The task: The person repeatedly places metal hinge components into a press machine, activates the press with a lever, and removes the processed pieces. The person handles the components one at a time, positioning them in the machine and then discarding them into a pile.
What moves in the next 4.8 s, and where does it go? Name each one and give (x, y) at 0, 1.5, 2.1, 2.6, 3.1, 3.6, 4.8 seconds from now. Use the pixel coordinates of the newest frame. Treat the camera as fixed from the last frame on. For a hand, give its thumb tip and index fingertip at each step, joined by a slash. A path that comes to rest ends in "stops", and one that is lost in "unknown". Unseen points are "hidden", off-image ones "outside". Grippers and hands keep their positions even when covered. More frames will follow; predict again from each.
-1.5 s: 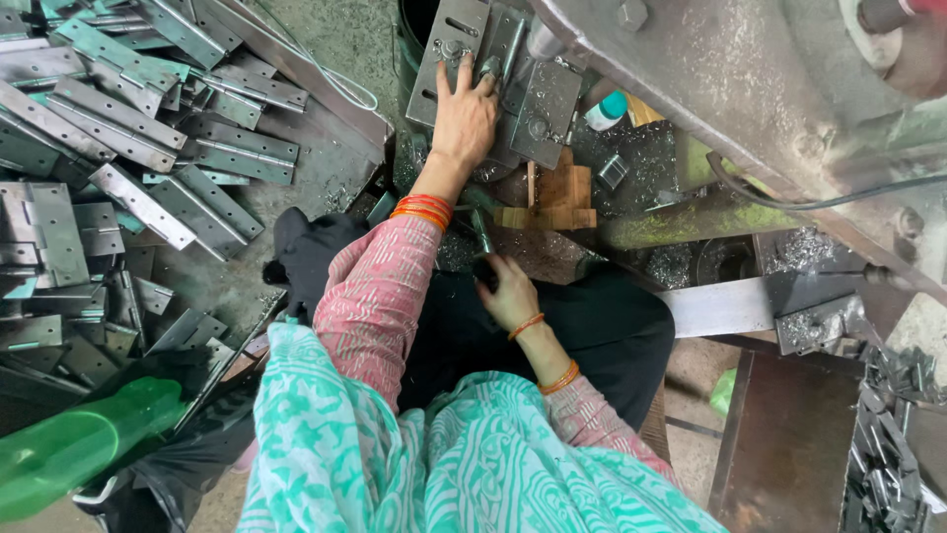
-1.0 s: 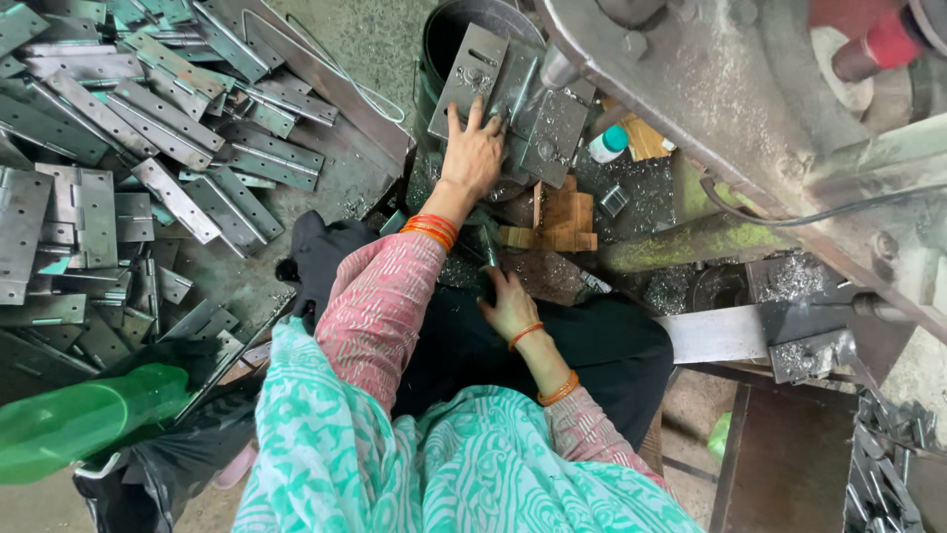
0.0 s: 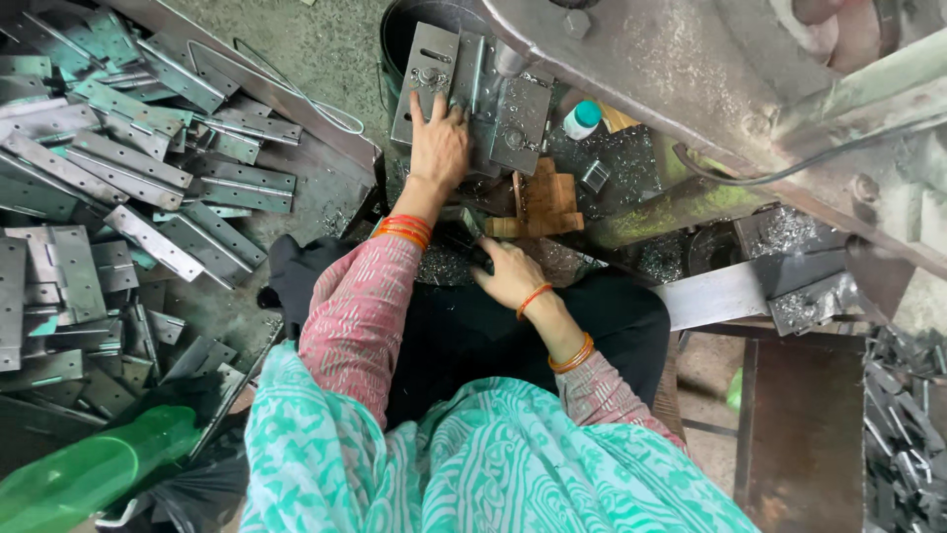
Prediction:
metal crank lever with black knob: (471, 225) (468, 235) (471, 218) (480, 257) (474, 237) (468, 232) (463, 242)
steel hinge with holes: (473, 81) (512, 146) (469, 136) (484, 127) (477, 107) (476, 93) (476, 74)
left hand: (465, 131)/(461, 113) (429, 141)/(435, 94) (445, 193)/(450, 154) (455, 178)/(470, 136) (459, 143)/(461, 123) (461, 135)/(462, 114) (471, 131)/(461, 109)
right hand: (476, 273)/(482, 243) (543, 182)/(552, 167) (481, 238)/(487, 201) (475, 310)/(478, 277) (480, 288)/(484, 259) (475, 283)/(481, 253) (471, 291)/(472, 259)

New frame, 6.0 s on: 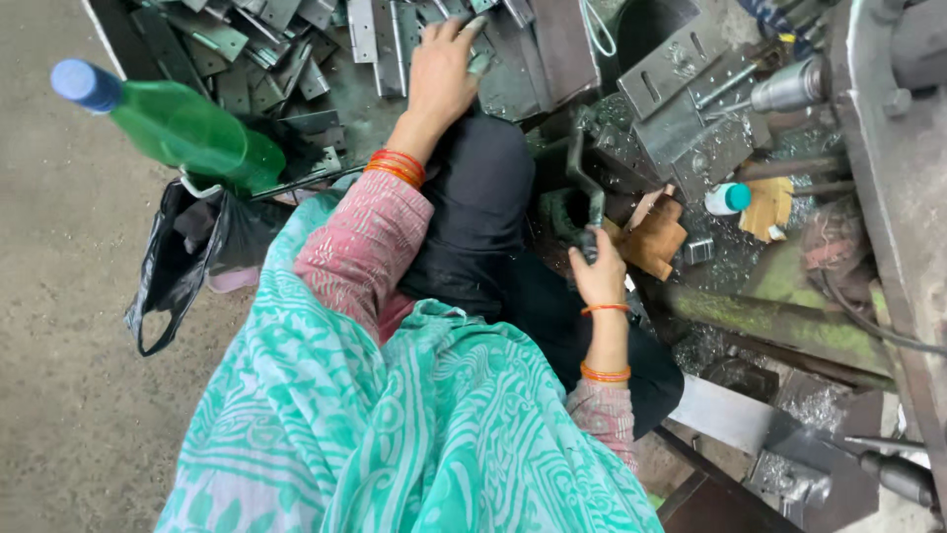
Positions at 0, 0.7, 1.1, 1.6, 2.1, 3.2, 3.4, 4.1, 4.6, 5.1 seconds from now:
metal crank lever with black knob: (593, 195) (586, 186) (587, 186) (586, 184) (588, 182) (619, 196) (617, 194) (579, 216) (591, 213) (602, 201)
steel hinge with holes: (363, 30) (347, 36) (345, 34) (342, 20) (348, 56) (672, 119) (678, 112) stops
left hand: (483, 63)/(480, 18) (378, 105)/(334, 71) (386, 103)/(352, 69) (367, 58)/(318, 23) (359, 92)/(328, 65) (642, 143)/(655, 107) (629, 152)/(653, 121) (632, 141)/(655, 125) (656, 128)/(663, 112) (642, 140)/(659, 120)
right hand: (572, 250)/(590, 227) (580, 232)/(594, 215) (580, 235)/(594, 215) (578, 233)/(591, 213) (578, 231)/(592, 212) (596, 232)/(614, 210) (591, 234)/(611, 214) (542, 253)/(567, 232) (558, 248)/(579, 226) (579, 238)/(602, 219)

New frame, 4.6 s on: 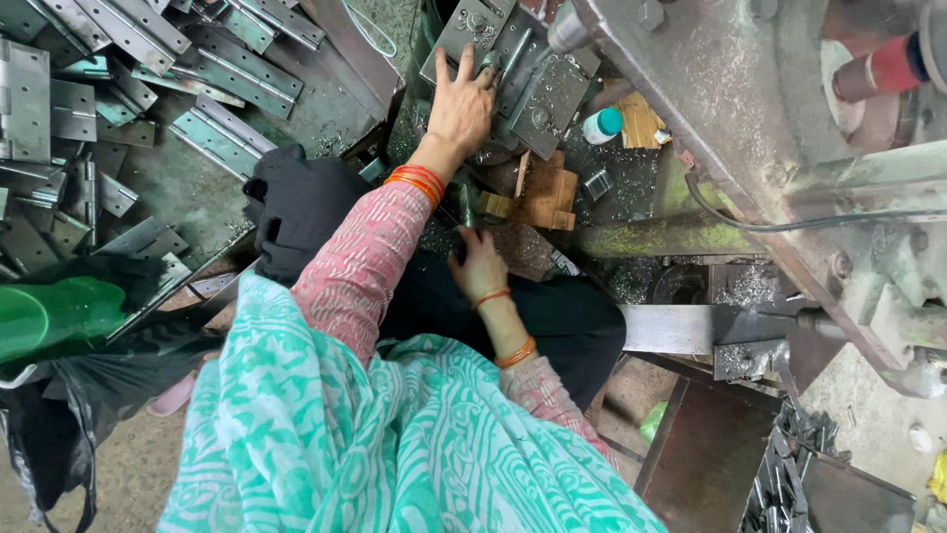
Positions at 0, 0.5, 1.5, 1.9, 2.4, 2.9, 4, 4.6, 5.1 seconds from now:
metal crank lever with black knob: (466, 204) (471, 191) (457, 221) (465, 198) (470, 204) (462, 213) (483, 193) stops
steel hinge with holes: (513, 65) (510, 72) (522, 64) (520, 57) (525, 51) (526, 51) (504, 106) (515, 132) (506, 110)
left hand: (488, 99)/(489, 80) (481, 116)/(489, 90) (495, 99)/(505, 75) (489, 100)/(497, 75) (501, 76)/(502, 61) (499, 85)/(501, 61) (470, 137)/(473, 118) (487, 117)/(494, 95) (480, 100)/(496, 62)
right hand: (451, 250)/(461, 221) (466, 233)/(480, 206) (440, 266)/(449, 241) (457, 247)/(464, 220) (453, 254)/(459, 229) (443, 261)/(452, 235) (470, 237)/(480, 213) (532, 174)/(555, 154) (512, 159)/(517, 135)

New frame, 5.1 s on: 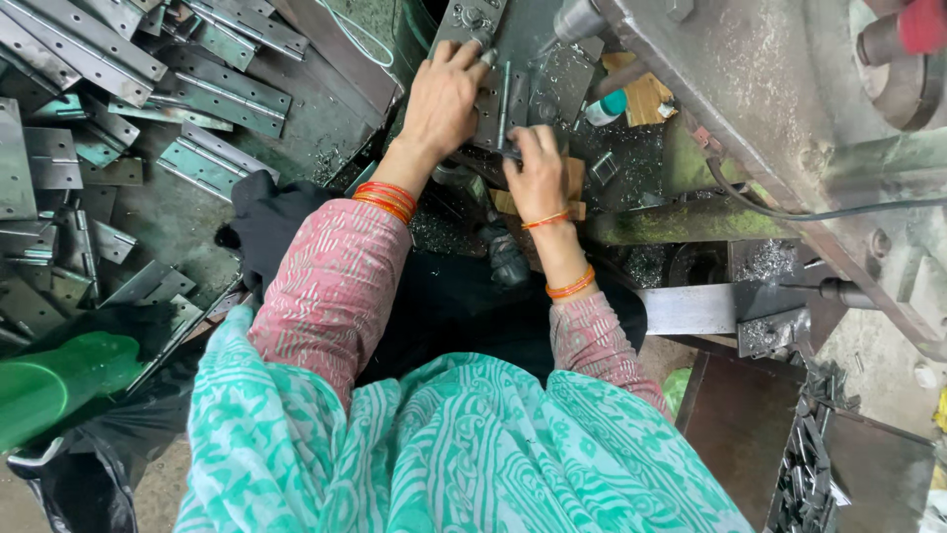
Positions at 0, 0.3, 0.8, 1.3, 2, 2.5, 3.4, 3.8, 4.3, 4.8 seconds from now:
metal crank lever with black knob: (485, 204) (485, 204) (476, 217) (482, 201) (477, 206) (480, 201) (472, 202) (472, 219) (438, 190) (427, 190)
steel hinge with holes: (502, 107) (503, 101) (515, 79) (516, 69) (518, 60) (522, 60) (524, 46) (521, 42) (228, 111) hidden
steel hinge with holes: (228, 152) (228, 152) (228, 152) (228, 152) (228, 152) (228, 152) (228, 152) (228, 152) (228, 152) (190, 129)
left hand: (472, 98)/(486, 56) (483, 155)/(485, 119) (480, 136)/(486, 103) (489, 111)/(492, 93) (494, 87)/(500, 69) (492, 104)/(508, 79) (499, 87)/(504, 58) (491, 90)/(502, 53) (255, 144)/(252, 107) (227, 149)/(242, 131)
right hand: (511, 157)/(515, 132) (496, 187)/(511, 151) (463, 270)/(473, 237) (482, 254)/(491, 226) (473, 257)/(484, 227) (484, 247)/(492, 220) (481, 256)/(490, 225) (463, 273)/(470, 246) (466, 227)/(470, 204) (455, 228)/(459, 203)

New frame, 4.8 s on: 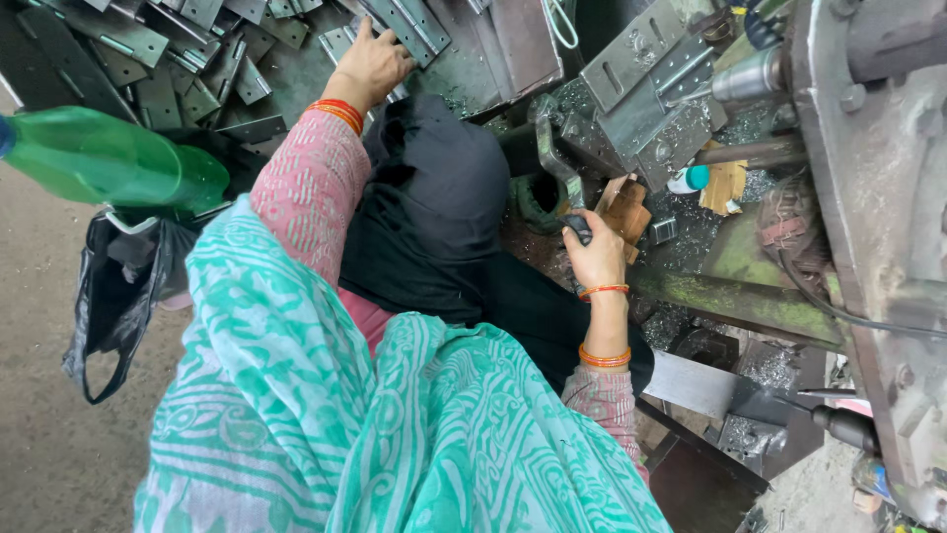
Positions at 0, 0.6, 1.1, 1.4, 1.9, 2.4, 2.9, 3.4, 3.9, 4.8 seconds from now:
metal crank lever with black knob: (570, 184) (589, 188) (604, 207) (604, 211) (558, 233) (573, 215) (574, 215) (558, 229) (550, 234) (601, 216)
steel hinge with holes: (376, 38) (504, 21) (661, 150) (661, 145) (666, 130) (669, 121) (675, 117) (680, 117) (679, 110) (651, 146)
left hand: (392, 70)/(412, 63) (471, 17)/outside (660, 123)/(700, 83) (615, 183)/(630, 150) (618, 156)/(621, 145) (632, 146)/(625, 137) (630, 148)/(630, 136) (641, 145)/(644, 131) (646, 126)/(655, 107) (608, 169)/(618, 153)
right hand: (563, 229)/(574, 211) (579, 231)/(588, 216) (594, 249)/(610, 230) (587, 251)/(605, 232) (532, 269)/(551, 245) (557, 258)/(575, 240) (556, 260)/(578, 236) (527, 267)/(544, 245) (525, 269)/(543, 247) (579, 257)/(614, 222)

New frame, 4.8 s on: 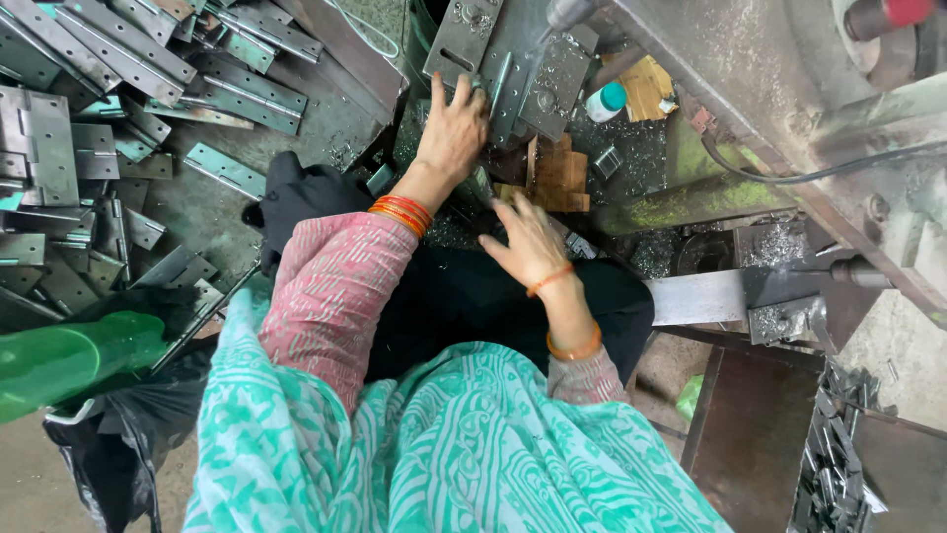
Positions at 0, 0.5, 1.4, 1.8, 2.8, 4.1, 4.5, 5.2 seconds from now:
metal crank lever with black knob: (482, 184) (484, 187) (484, 187) (486, 171) (473, 206) (463, 215) (471, 192) (452, 190)
steel hinge with holes: (500, 92) (512, 104) (502, 88) (508, 69) (512, 65) (512, 51) (516, 51) (436, 59)
left hand: (475, 134)/(477, 114) (490, 111)/(500, 80) (476, 118)/(473, 97) (482, 122)/(484, 97) (482, 99)/(481, 90) (497, 87)/(495, 78) (498, 98)/(495, 76) (430, 85)/(436, 50)
right hand: (472, 235)/(488, 186) (518, 204)/(515, 171) (497, 152)/(498, 115) (483, 235)/(492, 194) (464, 251)/(472, 223) (455, 265)/(462, 236) (476, 240)/(485, 216) (465, 236)/(470, 208)

